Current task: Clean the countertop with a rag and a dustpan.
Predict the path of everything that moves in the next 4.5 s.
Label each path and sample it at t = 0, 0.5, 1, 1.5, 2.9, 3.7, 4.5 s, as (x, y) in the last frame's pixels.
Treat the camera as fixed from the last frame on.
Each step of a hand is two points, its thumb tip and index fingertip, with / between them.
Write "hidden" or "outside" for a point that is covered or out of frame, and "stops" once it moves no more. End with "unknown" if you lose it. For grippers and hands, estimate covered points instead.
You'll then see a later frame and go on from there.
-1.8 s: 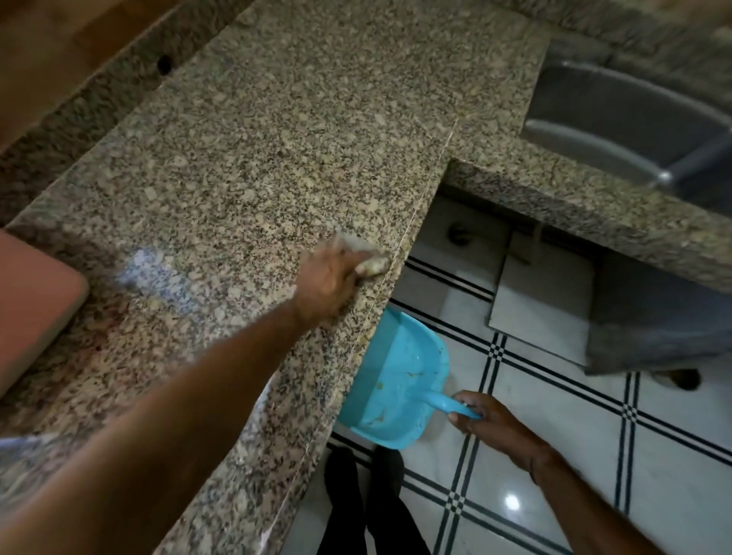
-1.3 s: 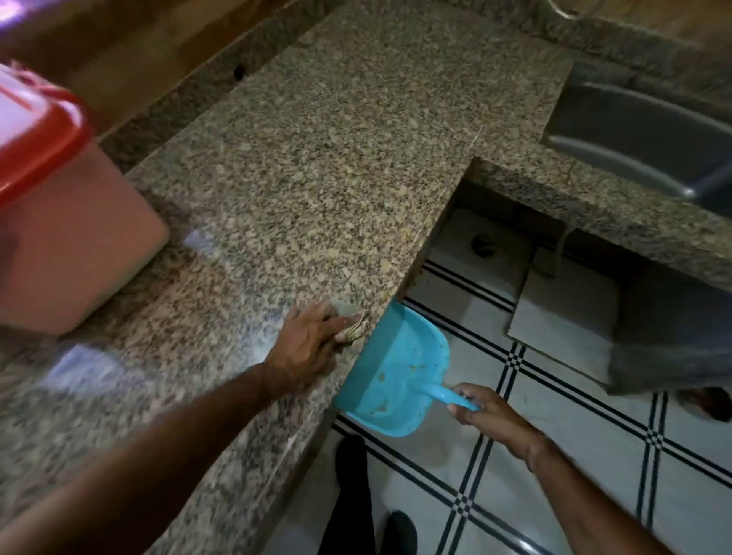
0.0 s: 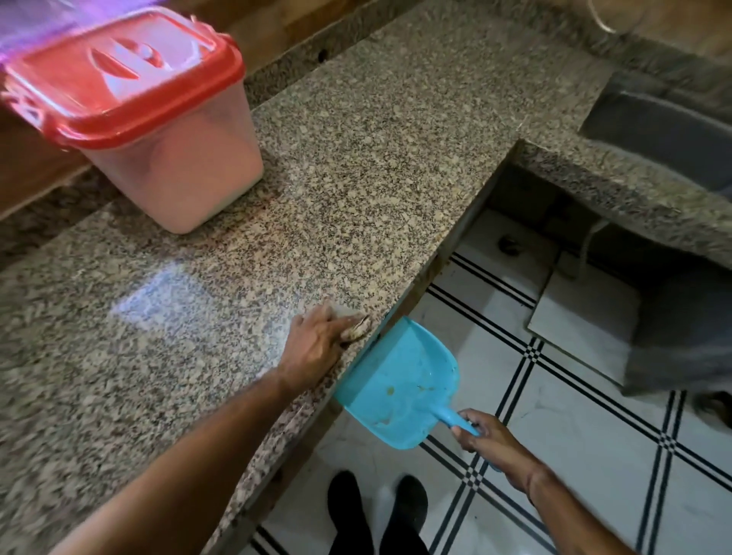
striped grey rag: (350, 324) (290, 353) (308, 362) (338, 343) (342, 347) (346, 347) (336, 340)
blue plastic dustpan: (401, 385) (395, 380) (398, 404) (406, 395) (382, 402) (376, 416) (377, 405)
left hand: (347, 328)/(358, 313) (271, 358)/(277, 333) (310, 389)/(295, 375) (328, 345)/(323, 335) (337, 355)/(333, 352) (344, 347)/(332, 351) (324, 348)/(320, 352)
right hand: (455, 429)/(453, 432) (450, 418)/(447, 418) (457, 427)/(463, 429) (463, 411)/(466, 414) (423, 415)/(424, 414) (421, 426)/(423, 426) (417, 420)/(419, 420)

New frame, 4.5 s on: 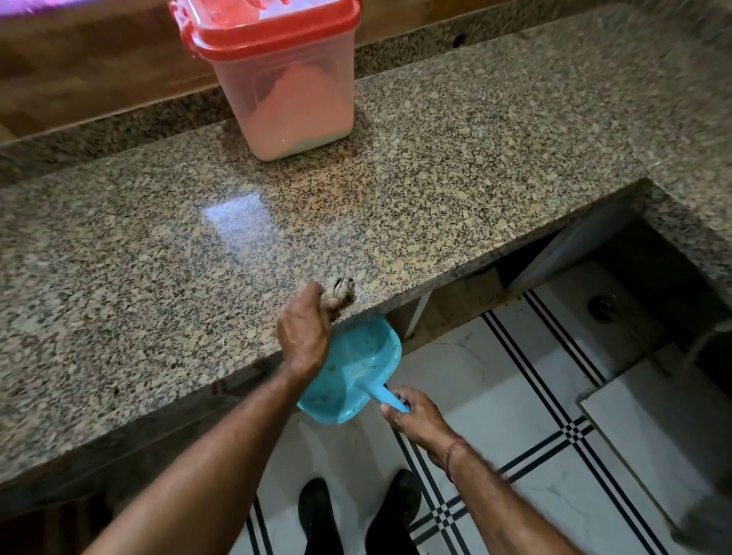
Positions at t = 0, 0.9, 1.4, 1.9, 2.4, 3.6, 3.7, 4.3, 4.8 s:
striped grey rag: (339, 295) (329, 376) outside outside outside outside outside outside outside
blue plastic dustpan: (349, 371) (343, 390) (228, 476) outside outside outside outside outside hidden
left hand: (324, 296)/(320, 299) (319, 380)/(312, 383) outside outside outside outside outside outside outside
right hand: (383, 407)/(385, 408) (373, 444)/(378, 445) outside outside outside outside outside outside outside

